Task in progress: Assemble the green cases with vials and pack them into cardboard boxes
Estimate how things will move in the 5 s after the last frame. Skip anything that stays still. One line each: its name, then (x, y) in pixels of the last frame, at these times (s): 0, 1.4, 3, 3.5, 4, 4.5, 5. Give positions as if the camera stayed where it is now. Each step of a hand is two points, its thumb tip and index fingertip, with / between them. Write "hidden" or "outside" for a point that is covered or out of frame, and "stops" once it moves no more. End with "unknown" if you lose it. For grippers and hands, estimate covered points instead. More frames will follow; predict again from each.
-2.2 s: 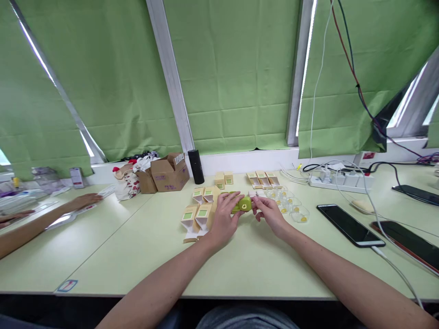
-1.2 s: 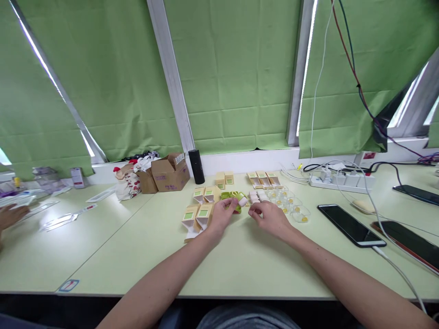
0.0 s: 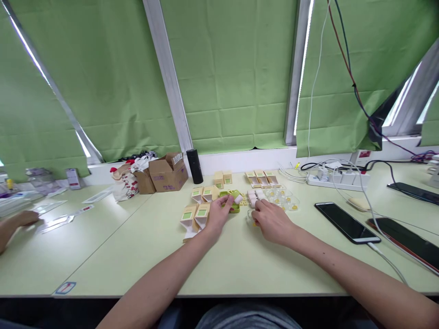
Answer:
clear plastic case with yellow spot: (252, 216) (245, 202) (244, 207) stops
left hand: (235, 196)/(236, 200) (229, 192)/(231, 195) (236, 198)/(236, 197) (240, 200)/(239, 198) stops
right hand: (263, 222)/(257, 222) (249, 201)/(251, 195) (245, 208)/(248, 200) (244, 208)/(242, 200) (244, 210)/(242, 199) stops

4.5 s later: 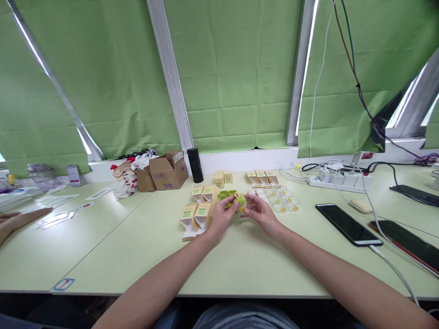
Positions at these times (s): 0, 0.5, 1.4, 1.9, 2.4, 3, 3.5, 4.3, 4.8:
green case lid with white vial: (239, 198) (240, 199) (241, 200) (243, 197) (247, 196) (243, 199) (241, 202) (243, 206) (245, 214)
clear plastic case with yellow spot: (242, 206) (242, 205) (245, 202) (249, 198) (251, 197) (248, 201) (247, 203) (245, 211) (246, 220)
left hand: (241, 202)/(241, 196) (240, 201)/(238, 195) (244, 205)/(240, 196) (239, 203)/(237, 195) (239, 204)/(239, 199) (244, 205)/(237, 194) (246, 210)/(240, 195) (246, 214)/(241, 202) (247, 223)/(246, 210)
right hand: (243, 210)/(243, 198) (243, 209)/(244, 197) (244, 205)/(245, 196) (251, 198)/(249, 192) (252, 198)/(252, 194) (247, 204)/(251, 191) (245, 210)/(249, 191) (258, 203)/(259, 189) (255, 200)/(256, 192)

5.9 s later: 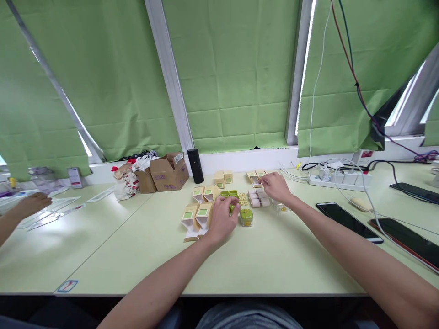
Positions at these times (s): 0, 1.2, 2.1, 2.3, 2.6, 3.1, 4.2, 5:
small tan cardboard box with green label: (252, 178) (248, 170) (229, 186) (228, 184) (230, 186) (246, 204) (239, 194) (240, 192)
left hand: (237, 205)/(239, 202) (234, 201)/(236, 200) (225, 187)/(229, 196) (228, 189)/(229, 191) (237, 197)/(229, 188) (240, 205)/(241, 197) (241, 205)/(234, 189) (234, 192)/(229, 187)
right hand: (264, 183)/(259, 185) (253, 180)/(250, 177) (251, 213)/(251, 217) (255, 210)/(252, 211) (260, 203)/(254, 197) (263, 200)/(259, 192) (259, 194)/(256, 183) (252, 201)/(244, 191)

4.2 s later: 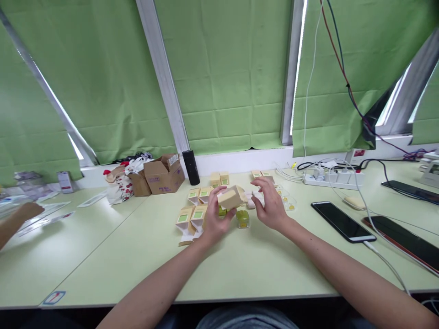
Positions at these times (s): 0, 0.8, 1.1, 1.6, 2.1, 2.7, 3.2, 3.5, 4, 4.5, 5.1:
small tan cardboard box with green label: (231, 197) (234, 195) (235, 196) (238, 194) stops
left hand: (236, 208)/(229, 191) (229, 195)/(223, 189) (229, 196)/(225, 191) (234, 207)/(230, 191) (235, 205)/(232, 194) (235, 205)/(233, 195) (236, 205)/(234, 196) (236, 205)/(235, 196) (236, 206)/(235, 197) (240, 212)/(237, 191) (242, 214)/(234, 191)
right hand: (254, 196)/(251, 184) (247, 203)/(238, 193) (248, 202)/(238, 195) (247, 204)/(242, 191) (246, 207)/(241, 192) (245, 206)/(241, 194) (245, 204)/(242, 194) stops

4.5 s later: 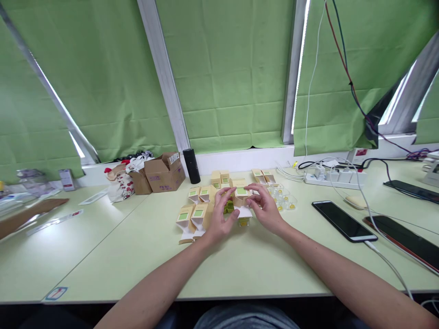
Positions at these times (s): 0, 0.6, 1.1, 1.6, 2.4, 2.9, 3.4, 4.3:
right hand: (247, 198)/(244, 190) (246, 200)/(243, 191) (247, 201)/(242, 192) (247, 204)/(241, 195) (244, 208)/(240, 197) (243, 206)/(241, 195) stops

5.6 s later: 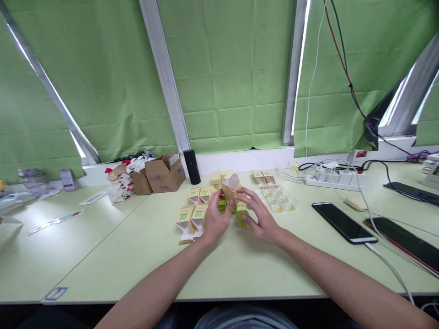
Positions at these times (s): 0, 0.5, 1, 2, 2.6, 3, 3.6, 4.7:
green case lid with white vial: (242, 215) (242, 215) (252, 210) (254, 209) (254, 208) (255, 208) (256, 189) (245, 195)
clear plastic case with yellow spot: (242, 223) (243, 223) (253, 216) (254, 216) (254, 215) (255, 216) (255, 196) (245, 202)
small tan cardboard box with green label: (230, 189) (227, 195) (240, 209) (242, 217) stops
left hand: (234, 199)/(227, 190) (231, 201)/(223, 193) (240, 214)/(235, 203) (235, 206)/(238, 209) (231, 210)/(233, 197) (229, 215)/(233, 198) stops
right hand: (243, 214)/(234, 198) (244, 217)/(239, 209) (255, 215)/(253, 210) (257, 215)/(255, 210) (256, 215)/(254, 210) (258, 217)/(254, 209) (258, 194)/(258, 188) (249, 202)/(245, 194)

